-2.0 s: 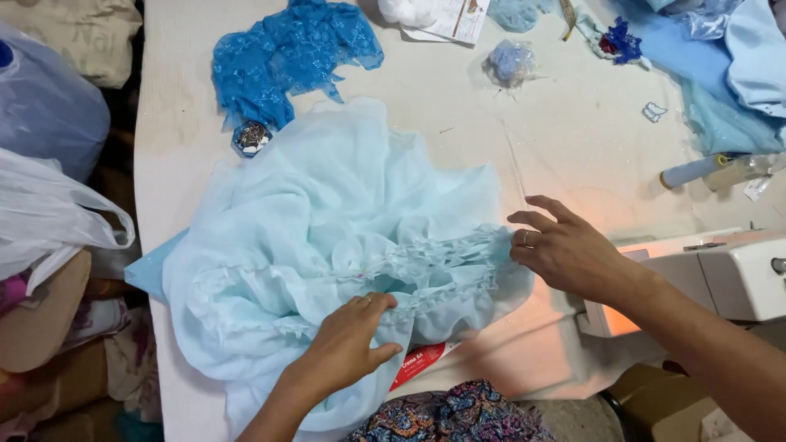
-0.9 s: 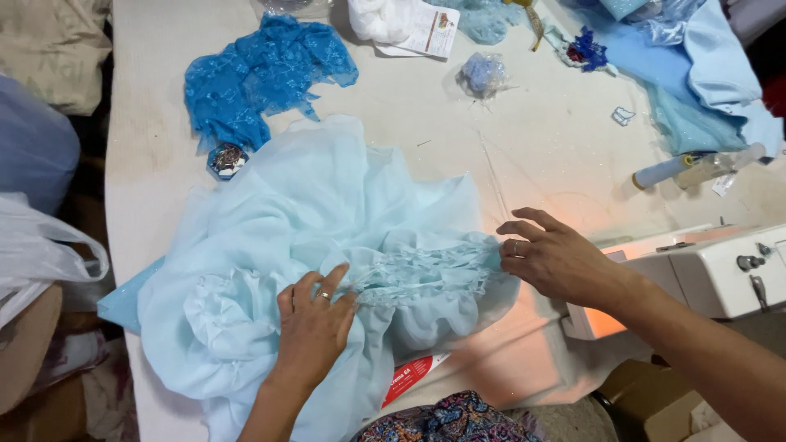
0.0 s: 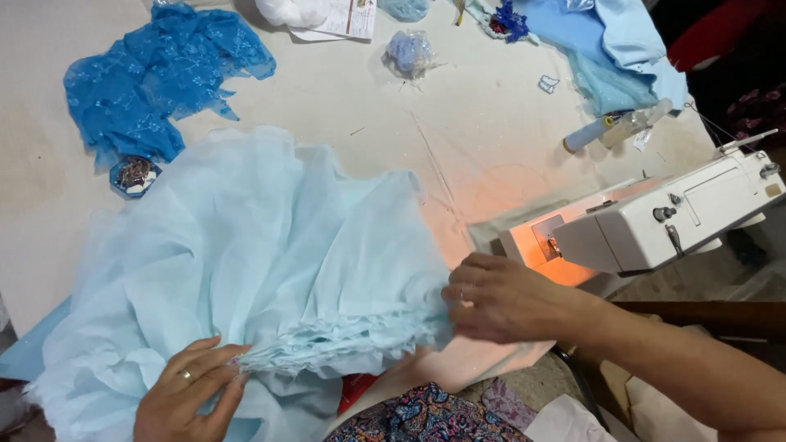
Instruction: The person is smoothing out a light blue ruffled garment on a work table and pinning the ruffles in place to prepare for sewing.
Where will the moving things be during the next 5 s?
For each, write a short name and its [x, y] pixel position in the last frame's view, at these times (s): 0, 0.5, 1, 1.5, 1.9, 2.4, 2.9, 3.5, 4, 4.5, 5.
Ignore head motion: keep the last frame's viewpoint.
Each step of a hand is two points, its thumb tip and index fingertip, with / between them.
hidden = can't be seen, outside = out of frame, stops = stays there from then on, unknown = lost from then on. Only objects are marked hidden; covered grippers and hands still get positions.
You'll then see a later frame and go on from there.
light blue ruffled garment: [239, 289] [214, 306] [324, 285] [298, 280] [275, 281] [260, 275] [261, 267] stops
left hand: [242, 373]/[242, 375] [139, 253]/[140, 241] [237, 152]/[256, 151] [127, 285]/[131, 284] [83, 390]/[97, 348] [278, 382]/[270, 390] [277, 380]/[278, 381] [277, 380]/[273, 385] [271, 380]/[270, 386] [278, 380]/[273, 386] [277, 384]/[272, 393]
right hand: [448, 331]/[464, 313] [461, 354]/[458, 334] unknown

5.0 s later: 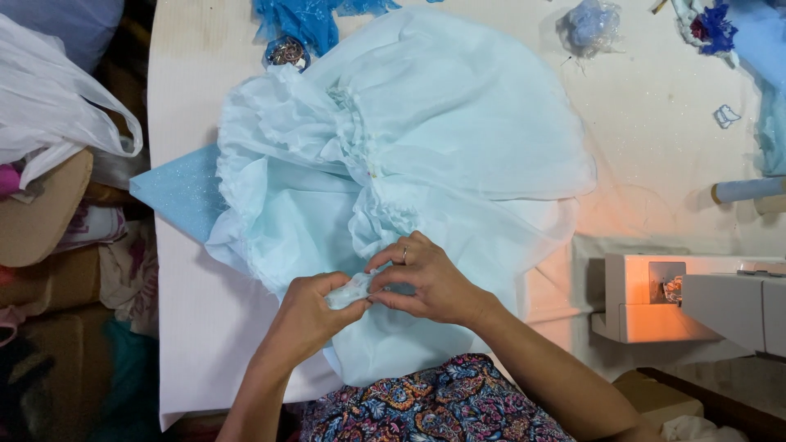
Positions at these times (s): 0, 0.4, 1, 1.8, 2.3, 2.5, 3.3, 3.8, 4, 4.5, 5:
left hand: [367, 302]/[360, 308] [370, 299]/[365, 309] [363, 302]/[360, 300] [363, 303]/[360, 301] [361, 304]/[358, 304] [363, 302]/[351, 310] [349, 297]/[338, 313] [347, 306]/[337, 318] [347, 308]/[333, 319] [349, 304]/[337, 319] [348, 307]/[340, 318]
right hand: [372, 298]/[372, 293] [373, 295]/[376, 289] [374, 299]/[372, 284] [371, 305]/[370, 289] [367, 308]/[372, 294] [368, 308]/[370, 291] [369, 308]/[375, 302] [365, 312]/[373, 309] stops

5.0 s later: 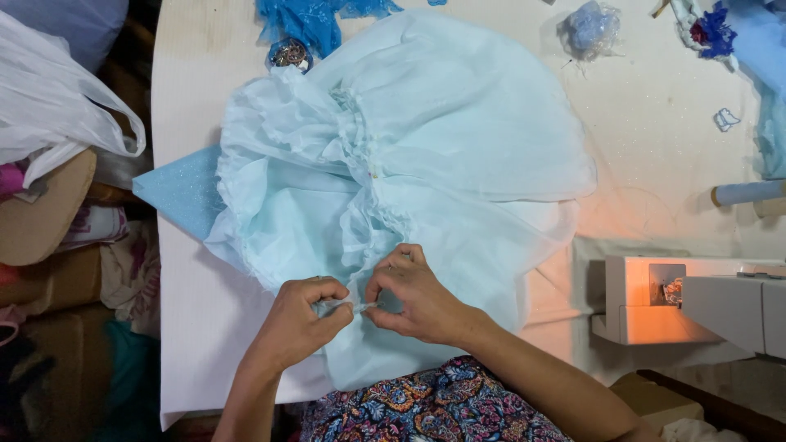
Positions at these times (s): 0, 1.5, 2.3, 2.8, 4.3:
light blue ruffled garment: [395, 190] [394, 192] [393, 194] [393, 195] [387, 208]
left hand: [348, 307]/[341, 318] [343, 296]/[344, 310] [337, 294]/[325, 321] [355, 317]/[354, 311] [348, 350]/[347, 339]
right hand: [364, 315]/[370, 305] [360, 297]/[356, 290] [358, 303]/[360, 303] [354, 299]/[343, 277] [480, 141]/[471, 149]

